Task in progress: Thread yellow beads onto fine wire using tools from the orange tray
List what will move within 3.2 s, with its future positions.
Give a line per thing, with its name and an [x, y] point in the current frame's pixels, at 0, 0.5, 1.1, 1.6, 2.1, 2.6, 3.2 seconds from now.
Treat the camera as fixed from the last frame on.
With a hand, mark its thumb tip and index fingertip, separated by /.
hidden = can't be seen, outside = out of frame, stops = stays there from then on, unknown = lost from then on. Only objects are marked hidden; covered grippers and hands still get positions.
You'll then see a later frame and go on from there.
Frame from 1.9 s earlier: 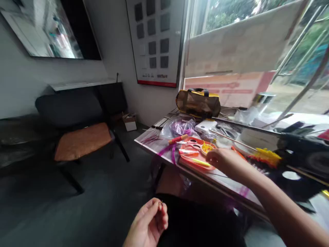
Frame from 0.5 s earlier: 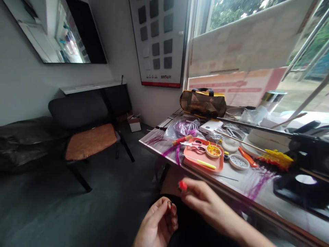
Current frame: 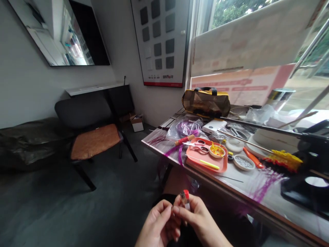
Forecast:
lighter with red top: [186, 200] [186, 209] [177, 218] [175, 221] stops
thin strand with yellow beads: [172, 208] [168, 213] [168, 216] [168, 220] stops
left hand: [174, 206]/[174, 216] [168, 208]/[167, 219] [168, 213]/[167, 221] [167, 217]/[166, 225] stops
right hand: [173, 209]/[178, 214] [185, 192]/[181, 224] [176, 200]/[180, 227] [175, 205]/[178, 232] stops

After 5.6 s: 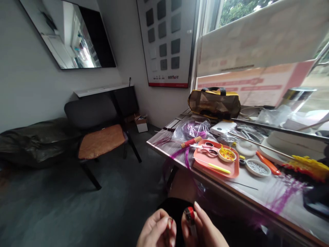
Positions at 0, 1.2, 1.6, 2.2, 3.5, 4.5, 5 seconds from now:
lighter with red top: [191, 218] [209, 157] stops
thin strand with yellow beads: [170, 220] [184, 205] [190, 209] [190, 212] hidden hidden hidden
left hand: [170, 216]/[171, 228] [176, 212]/[175, 220] [181, 217]/[183, 228] [183, 218]/[187, 229] [220, 130]/[221, 133] [288, 161]/[283, 163] [233, 198]/[244, 204]
right hand: [191, 201]/[184, 230] [193, 204]/[187, 203] [191, 201]/[194, 210] [190, 203]/[194, 213] [221, 195]/[218, 192] [321, 210]/[312, 204] unknown

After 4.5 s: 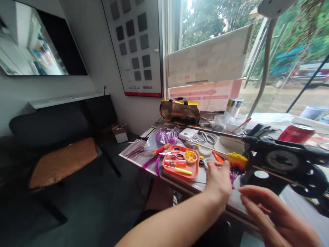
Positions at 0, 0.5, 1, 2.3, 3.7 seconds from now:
wooden needle tube: [166, 147] [166, 147] [163, 148] [131, 234] [149, 194]
red tube cap: [159, 150] [159, 150] [158, 149] [126, 221] [139, 182]
left hand: [227, 161]/[226, 163] [189, 203]/[197, 207] [161, 148]/[161, 144] [125, 211]/[119, 201] [139, 168]/[139, 173]

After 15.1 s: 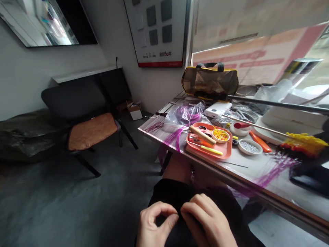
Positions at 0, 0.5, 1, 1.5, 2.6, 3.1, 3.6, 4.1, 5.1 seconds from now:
left hand: [177, 213]/[177, 216] [176, 213]/[177, 220] [174, 213]/[175, 219] [174, 213]/[175, 221] [173, 215]/[176, 223] [172, 215]/[176, 223] [172, 212]/[174, 221] [171, 212]/[175, 219] [170, 211]/[174, 218]

